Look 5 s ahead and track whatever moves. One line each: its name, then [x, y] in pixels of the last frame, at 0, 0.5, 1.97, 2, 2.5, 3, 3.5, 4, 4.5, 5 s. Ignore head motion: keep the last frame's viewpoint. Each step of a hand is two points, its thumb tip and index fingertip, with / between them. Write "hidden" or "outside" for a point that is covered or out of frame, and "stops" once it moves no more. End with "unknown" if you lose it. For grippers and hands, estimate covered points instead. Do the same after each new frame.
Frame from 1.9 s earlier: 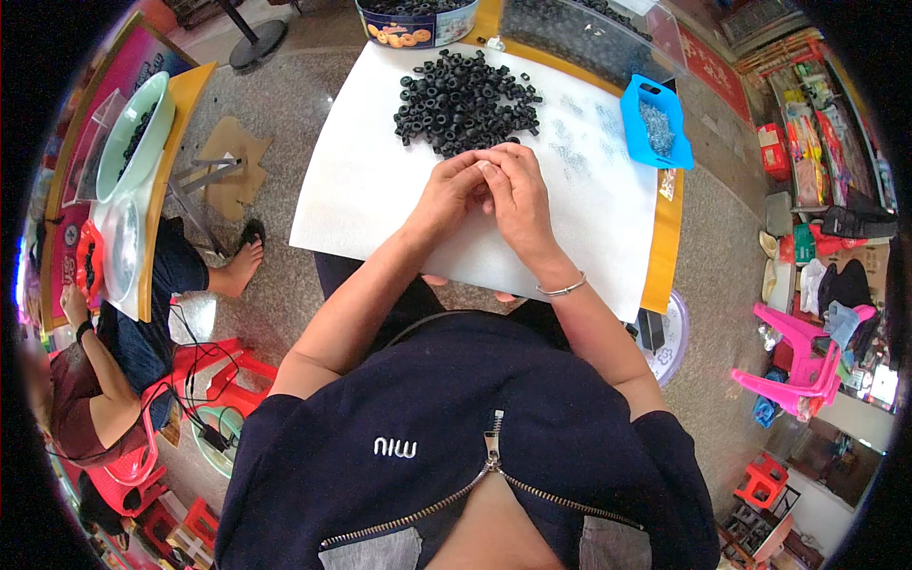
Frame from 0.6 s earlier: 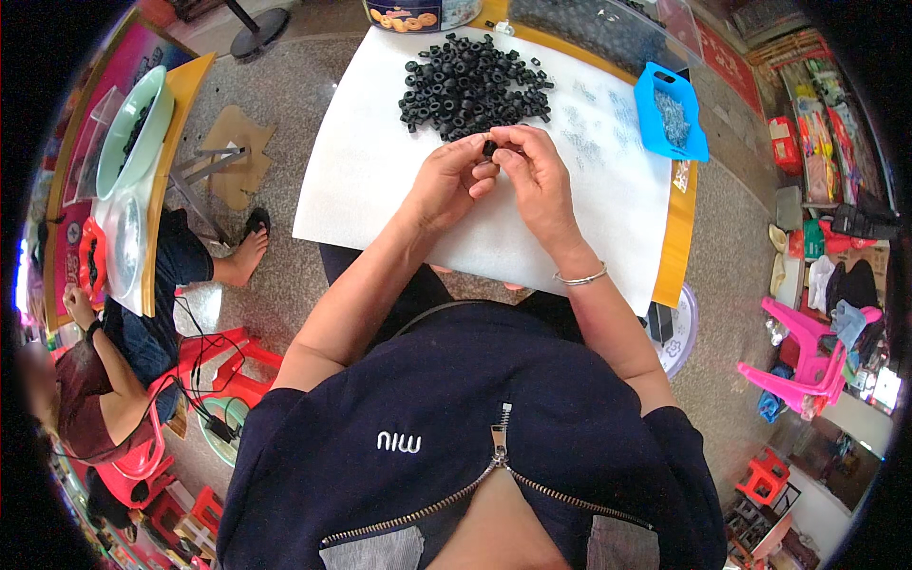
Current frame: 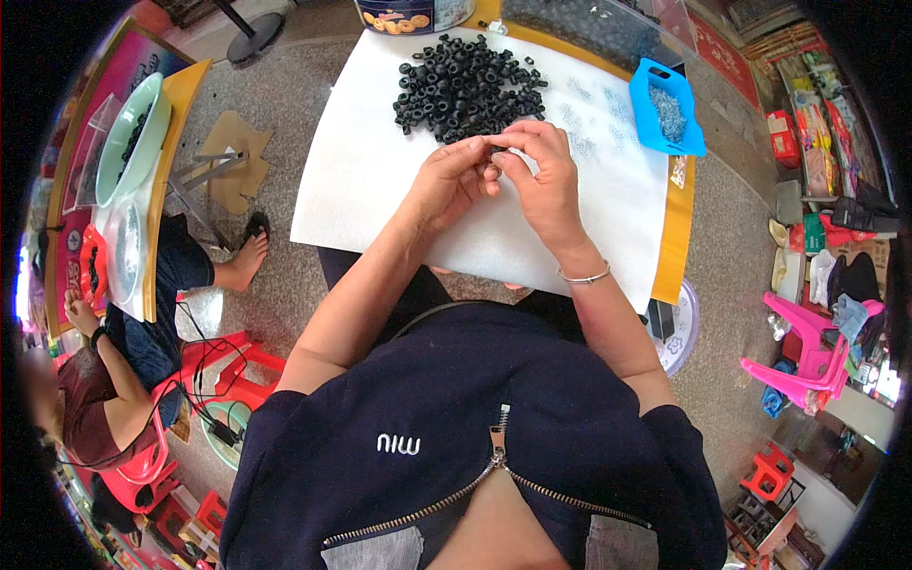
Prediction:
black plastic cord-lock shell: [497, 150] [502, 150] [657, 177] [666, 184] [671, 176] [677, 169] [682, 161] hidden hidden hidden
black plastic cord-lock shell: hidden hidden [517, 128] [517, 128] [517, 128] [517, 128] [517, 128] [517, 128] [518, 126] [496, 148]
left hand: [480, 141]/[503, 146] [490, 149]/[501, 140] [488, 152]/[499, 144] [489, 152]/[500, 145] [490, 155]/[502, 149] [491, 157]/[503, 150] [490, 157]/[501, 149] [492, 152]/[505, 148] stops
right hand: [504, 158]/[497, 139] [514, 157]/[507, 143] [659, 185]/[660, 173] [669, 191]/[672, 180] [669, 207]/[672, 209] [668, 205]/[672, 206] [689, 173]/[689, 168] outside [520, 137]/[524, 125] [502, 152]/[504, 155]

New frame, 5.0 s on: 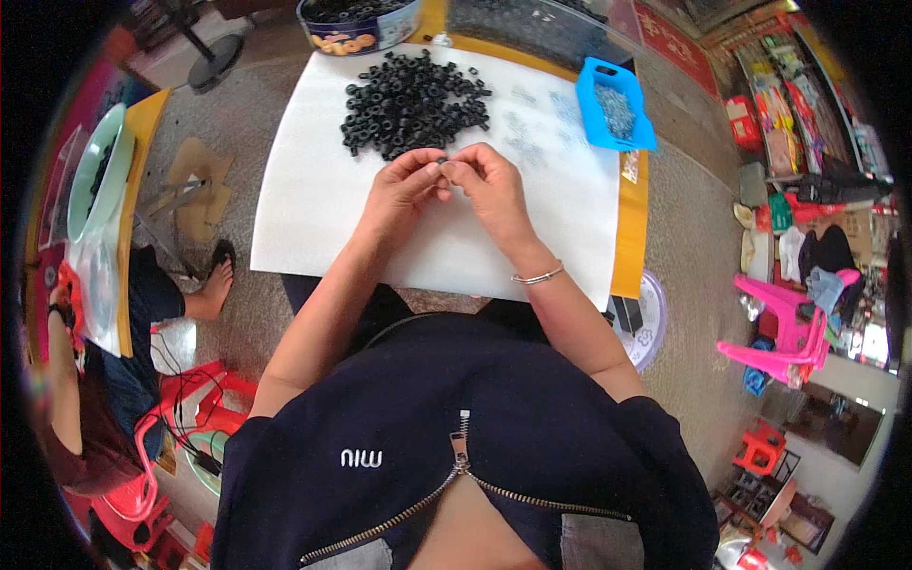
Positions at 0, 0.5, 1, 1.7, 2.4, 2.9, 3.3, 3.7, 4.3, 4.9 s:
small black plastic plunger: hidden hidden [484, 127] [484, 127] [484, 127] [484, 127] [481, 126] [451, 159] hidden hidden
left hand: [434, 164]/[444, 156] [437, 163]/[448, 157] [444, 165]/[457, 157] [450, 173]/[463, 165] [449, 170]/[461, 164] [444, 166]/[458, 158] [444, 167]/[458, 159] [437, 160]/[453, 153] [442, 163]/[455, 158] [447, 168]/[457, 161]
right hand: [449, 166]/[451, 168] [530, 177]/[534, 170] [485, 175]/[485, 171] [466, 173]/[469, 173] [469, 172]/[473, 173] [491, 145]/[494, 150] [489, 131]/[493, 123] [463, 165]/[460, 151] [468, 172]/[461, 161] [466, 174]/[465, 165]

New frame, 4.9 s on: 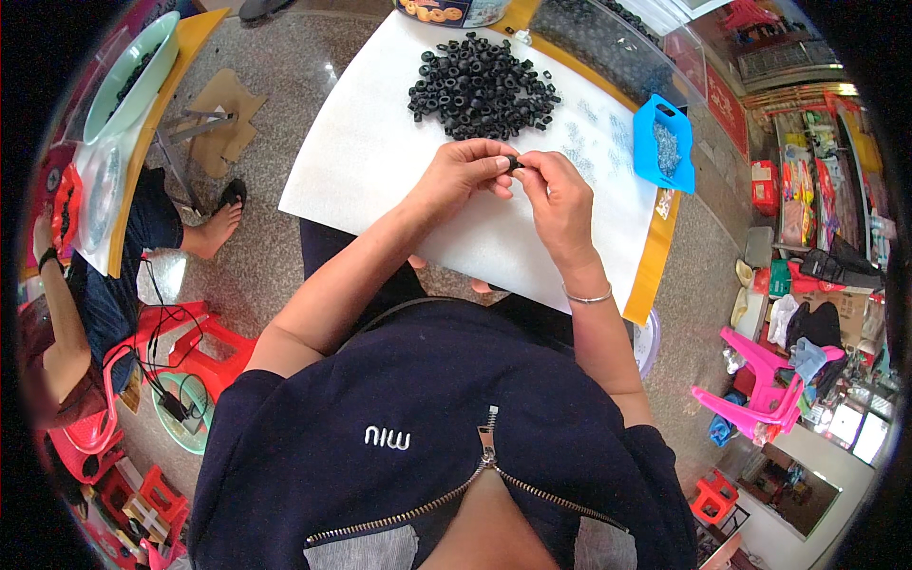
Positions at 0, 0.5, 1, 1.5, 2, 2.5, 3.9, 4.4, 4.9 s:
black plastic cord-lock shell: hidden hidden hidden hidden hidden hidden hidden [516, 131] [496, 144]
left hand: [504, 159]/[514, 154] [498, 153]/[510, 154] [500, 152]/[512, 148] [500, 152]/[512, 149] [509, 158]/[519, 161] [496, 149]/[514, 157] [494, 136]/[516, 150] [495, 139]/[510, 140] [486, 134]/[505, 135]
right hand: [525, 169]/[526, 160] [523, 164]/[524, 154] [527, 165]/[523, 155] [523, 160]/[526, 150] [519, 171]/[520, 160] [516, 166]/[520, 148] [549, 73]/[553, 65] [522, 141]/[522, 131] [560, 183]/[561, 171]

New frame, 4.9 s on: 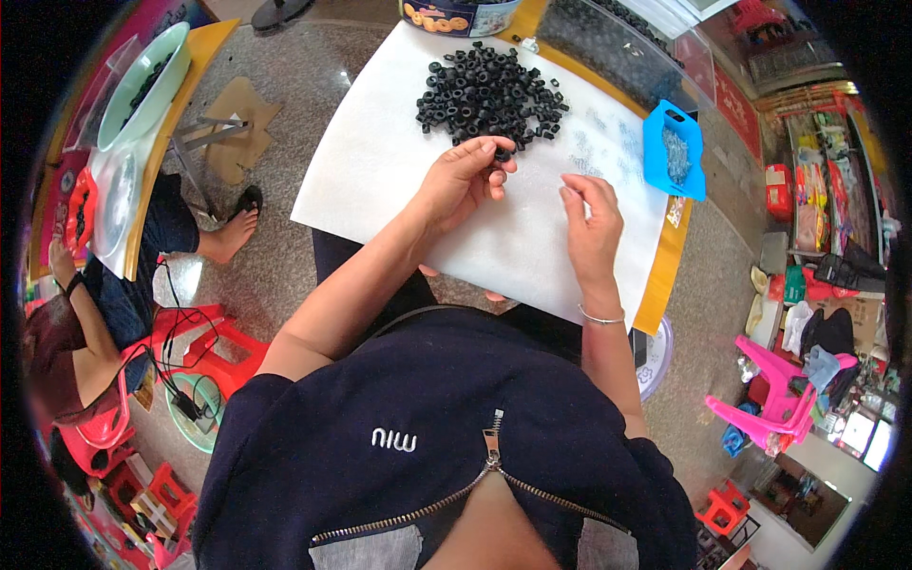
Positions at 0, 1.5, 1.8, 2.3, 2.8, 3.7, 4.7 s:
black plastic cord-lock shell: [502, 154] [518, 179] [518, 180] [515, 169] [510, 160] [516, 164] [519, 175]
small black plastic plunger: hidden hidden hidden [526, 131] [525, 158] [521, 164] hidden
left hand: [490, 144]/[511, 144] [513, 176]/[522, 173] [512, 174]/[525, 174] [506, 162]/[521, 163] [501, 155]/[516, 153] [504, 159]/[515, 158] [512, 169]/[522, 167]
right hand: [566, 192]/[567, 180] [530, 179]/[531, 177] [529, 176]/[528, 180] [535, 131]/[533, 126] [535, 162]/[528, 150] [532, 168]/[527, 157] [528, 182]/[528, 171]

